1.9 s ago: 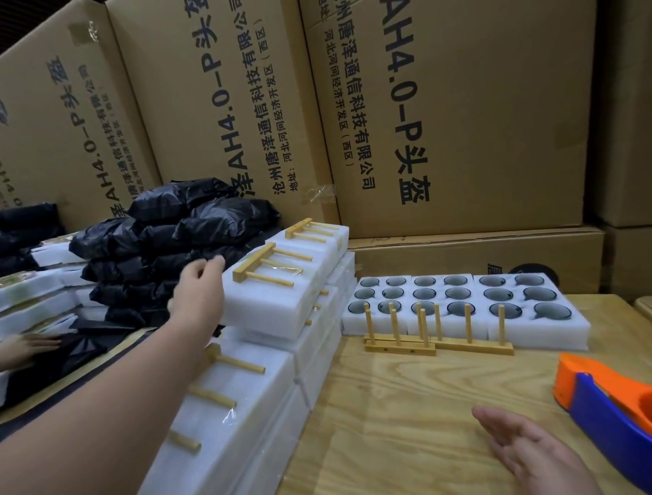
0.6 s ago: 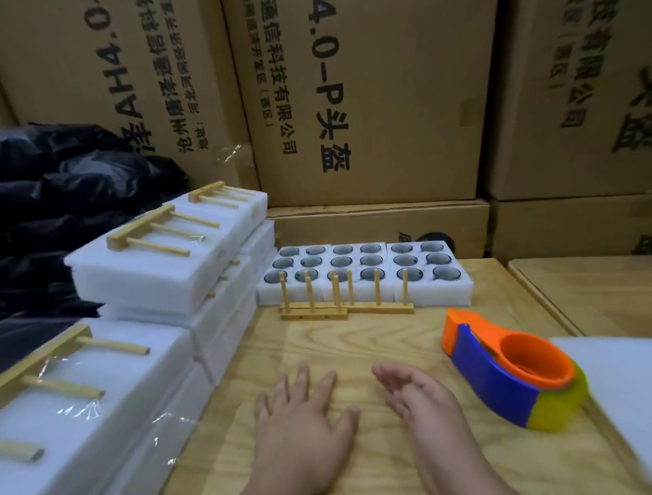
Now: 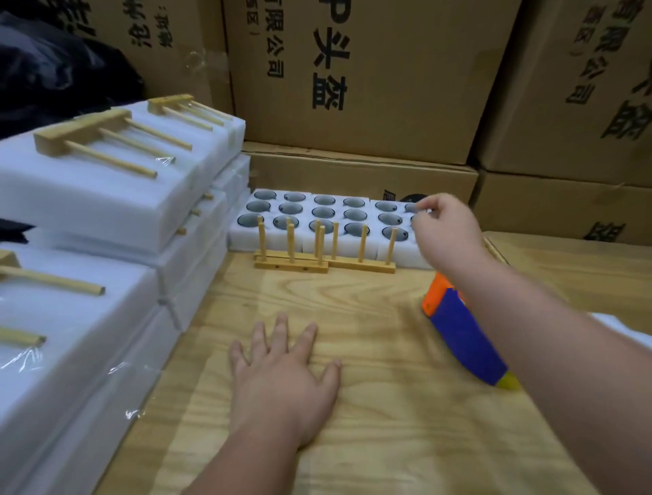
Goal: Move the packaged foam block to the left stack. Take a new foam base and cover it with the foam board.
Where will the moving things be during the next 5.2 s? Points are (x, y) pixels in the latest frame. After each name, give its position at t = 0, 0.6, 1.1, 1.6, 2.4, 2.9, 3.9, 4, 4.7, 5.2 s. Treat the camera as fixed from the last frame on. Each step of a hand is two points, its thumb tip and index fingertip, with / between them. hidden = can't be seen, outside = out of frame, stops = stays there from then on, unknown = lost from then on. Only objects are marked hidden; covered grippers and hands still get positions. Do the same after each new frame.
white foam base with six glass cups: (399, 227) (403, 227) (419, 200) (411, 213) (388, 394) (396, 422) (433, 466) stops
thin white foam board: (624, 329) (624, 329) (624, 329) (624, 329) (624, 329) (624, 329) (624, 329) (624, 329) outside outside
orange and blue tape dispenser: (467, 332) (467, 332) (467, 332) (467, 332) (467, 332) (467, 332) (493, 303) (497, 313) stops
left hand: (337, 359)/(311, 313) (334, 359)/(310, 315) (335, 358)/(309, 314) (336, 356)/(309, 315) (293, 343)/(299, 320) (303, 329)/(301, 307) (305, 333)/(309, 325) (305, 334)/(310, 334) (306, 335)/(306, 329) (308, 336)/(303, 329)
right hand: (422, 218)/(414, 206) (401, 258)/(389, 237) (428, 210)/(426, 192) (436, 242)/(430, 213) (392, 436)/(386, 362) (369, 493)/(356, 387) (505, 321)/(515, 277) (546, 326)/(568, 290) (624, 342)/outside (579, 229)/(588, 220)

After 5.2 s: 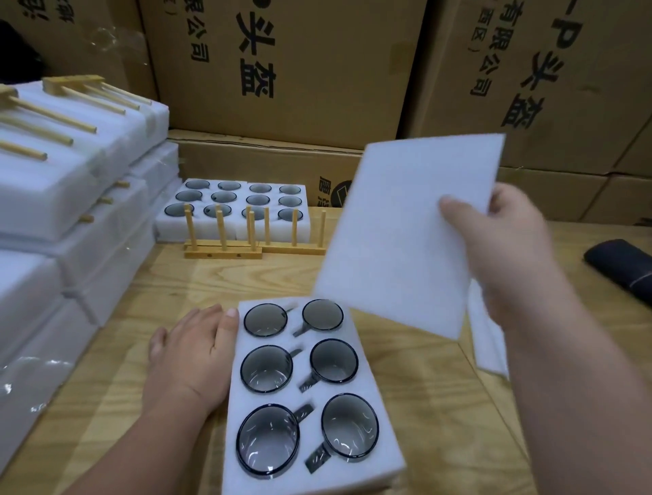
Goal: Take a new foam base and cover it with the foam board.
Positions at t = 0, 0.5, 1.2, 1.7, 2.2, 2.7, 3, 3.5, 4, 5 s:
white foam base with six glass cups: (304, 388) (304, 388) (304, 388) (304, 388) (304, 388) (304, 388) (304, 388) outside hidden hidden
thin white foam board: (413, 233) (335, 304) (318, 346) (315, 370) (314, 384) (318, 383) (317, 384) (311, 379) (309, 366) (309, 366)
left hand: (228, 313)/(232, 312) (226, 313)/(231, 310) (225, 311)/(236, 317) (222, 311)/(238, 326) (223, 312)/(238, 319) (223, 308)/(247, 296) (234, 313)/(249, 294) (235, 311)/(259, 303) (223, 302)/(247, 316) (222, 232)/(222, 238)
right hand: (446, 196)/(456, 188) (361, 268)/(361, 246) (338, 281)/(352, 281) (326, 330)/(343, 284) (327, 343)/(326, 292) (315, 325)/(323, 286) (310, 304)/(316, 282) (321, 290)/(321, 273) (352, 274)/(334, 274) (349, 271)/(333, 272)

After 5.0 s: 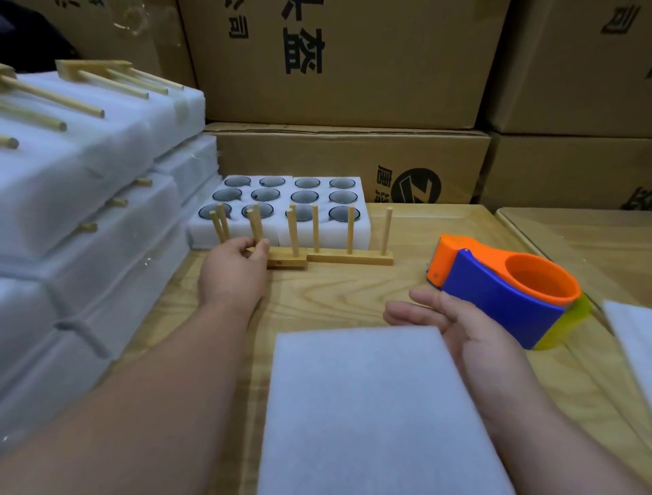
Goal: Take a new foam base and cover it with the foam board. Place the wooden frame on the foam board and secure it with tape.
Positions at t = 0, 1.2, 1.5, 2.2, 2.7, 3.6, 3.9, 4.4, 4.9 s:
wooden frame with three pegs: (271, 258) (243, 348) (256, 326) (372, 404) (364, 392) (360, 406) (344, 422) (344, 429) (344, 429)
left hand: (262, 238)/(262, 245) (217, 315)/(252, 295) (232, 293)/(260, 280) (409, 371)/(400, 343) (293, 295)/(329, 298) (311, 347)/(316, 292) (316, 341)/(318, 296) (315, 335)/(317, 289) (286, 306)/(293, 292)
right hand: (433, 294)/(408, 293) (431, 350)/(414, 304) (453, 322)/(430, 301) (455, 316)/(425, 302) (455, 323)/(405, 295) (378, 432)/(372, 388) (359, 424)/(357, 392) (438, 303)/(419, 301) (440, 304)/(422, 297)

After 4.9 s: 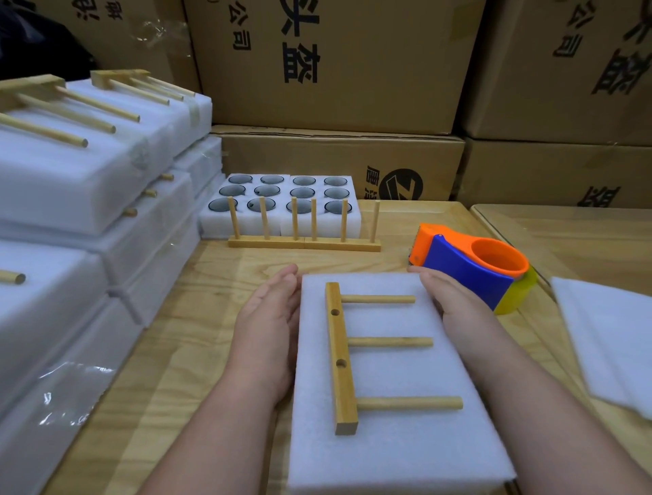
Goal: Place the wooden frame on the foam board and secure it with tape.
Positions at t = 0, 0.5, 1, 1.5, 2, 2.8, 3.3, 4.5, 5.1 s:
orange and blue tape dispenser: (473, 267) (473, 267) (459, 223) (428, 191) (436, 166) (385, 200) (386, 220) (434, 213) (411, 185)
left hand: (293, 278)/(298, 268) (272, 278)/(279, 271) (253, 259)/(264, 248) (433, 269)/(367, 149) (416, 271)/(342, 142) (327, 213)/(339, 170) (312, 197)/(329, 178) (177, 147)/(197, 174) (216, 230)/(213, 248)
right hand: (416, 274)/(403, 269) (490, 199)/(488, 198) (454, 227)/(472, 240) (489, 178)/(426, 170) (454, 181)/(403, 173) (389, 274)/(372, 239) (403, 294)/(393, 244) (495, 129)/(441, 200) (376, 11)/(391, 122)

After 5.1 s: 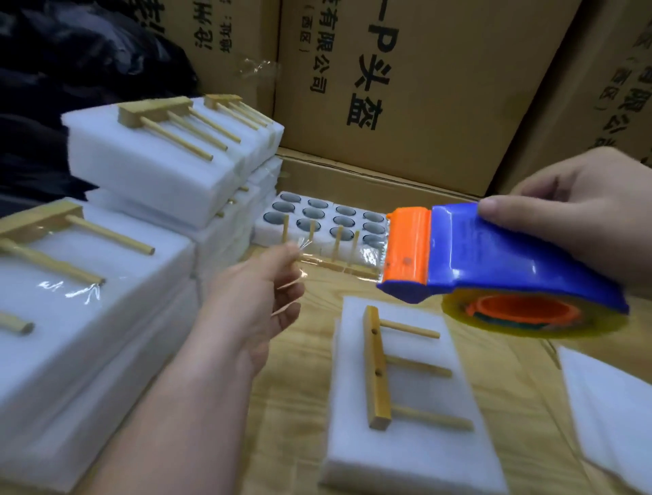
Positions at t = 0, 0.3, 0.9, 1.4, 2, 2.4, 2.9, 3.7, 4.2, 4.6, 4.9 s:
orange and blue tape dispenser: (504, 265) (480, 309) (522, 251) (474, 227) (464, 229) (488, 246) (526, 323) (535, 361) (616, 379) (583, 385) (600, 383)
left hand: (299, 245)/(294, 259) (294, 320)/(295, 332) (309, 333)/(310, 346) (314, 348)/(321, 376) (326, 356)/(318, 367) (317, 344)/(319, 344) (397, 280)/(391, 241) (490, 410)/(449, 309) (481, 392)/(465, 314) (482, 394)/(482, 367) (474, 379)/(481, 364)
right hand: (492, 167)/(470, 207) (420, 232)/(457, 275) (472, 164)/(485, 197) (398, 166)/(428, 182) (385, 181)/(409, 184) (420, 192)/(438, 201) (492, 265)/(490, 279) (519, 300)/(503, 319) (616, 318)/(589, 332) (555, 338)/(548, 354) (569, 331)/(575, 355)

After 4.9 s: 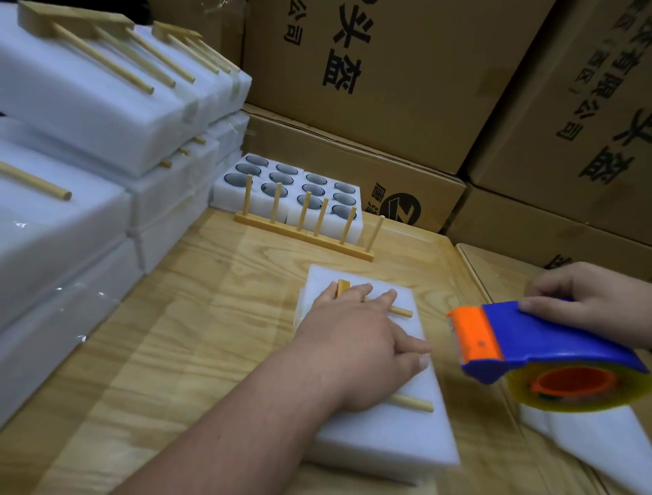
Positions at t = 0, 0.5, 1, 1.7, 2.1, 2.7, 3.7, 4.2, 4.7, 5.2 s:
white foam base with six glass cups: (371, 462) (371, 462) (371, 462) (371, 462) (371, 462) (371, 462) (371, 462) (246, 417) (209, 356) (146, 303)
thin white foam board: (385, 416) (385, 416) (385, 416) (385, 416) (385, 416) (385, 416) (385, 416) (338, 312) (296, 273) (236, 229)
wooden frame with three pegs: (346, 290) (346, 290) (346, 290) (346, 290) (346, 290) (346, 290) (346, 290) (303, 316) (260, 271) (199, 232)
orange and blue tape dispenser: (550, 354) (537, 360) (515, 317) (545, 335) (446, 285) (458, 319) stops
left hand: (432, 350)/(440, 336) (430, 341)/(438, 327) (427, 344)/(434, 340) (423, 342)/(435, 331) (421, 348)/(417, 300) (420, 352)/(416, 307) (402, 334)/(403, 295) (408, 491)/(399, 425) (346, 362)/(350, 315) (286, 308)/(293, 272)
right hand: (528, 303)/(529, 328) (495, 313)/(511, 338) (434, 296)/(462, 294) (481, 291)/(508, 293) (454, 270)/(472, 273) (461, 324)/(446, 318) (446, 318)/(408, 293) unknown

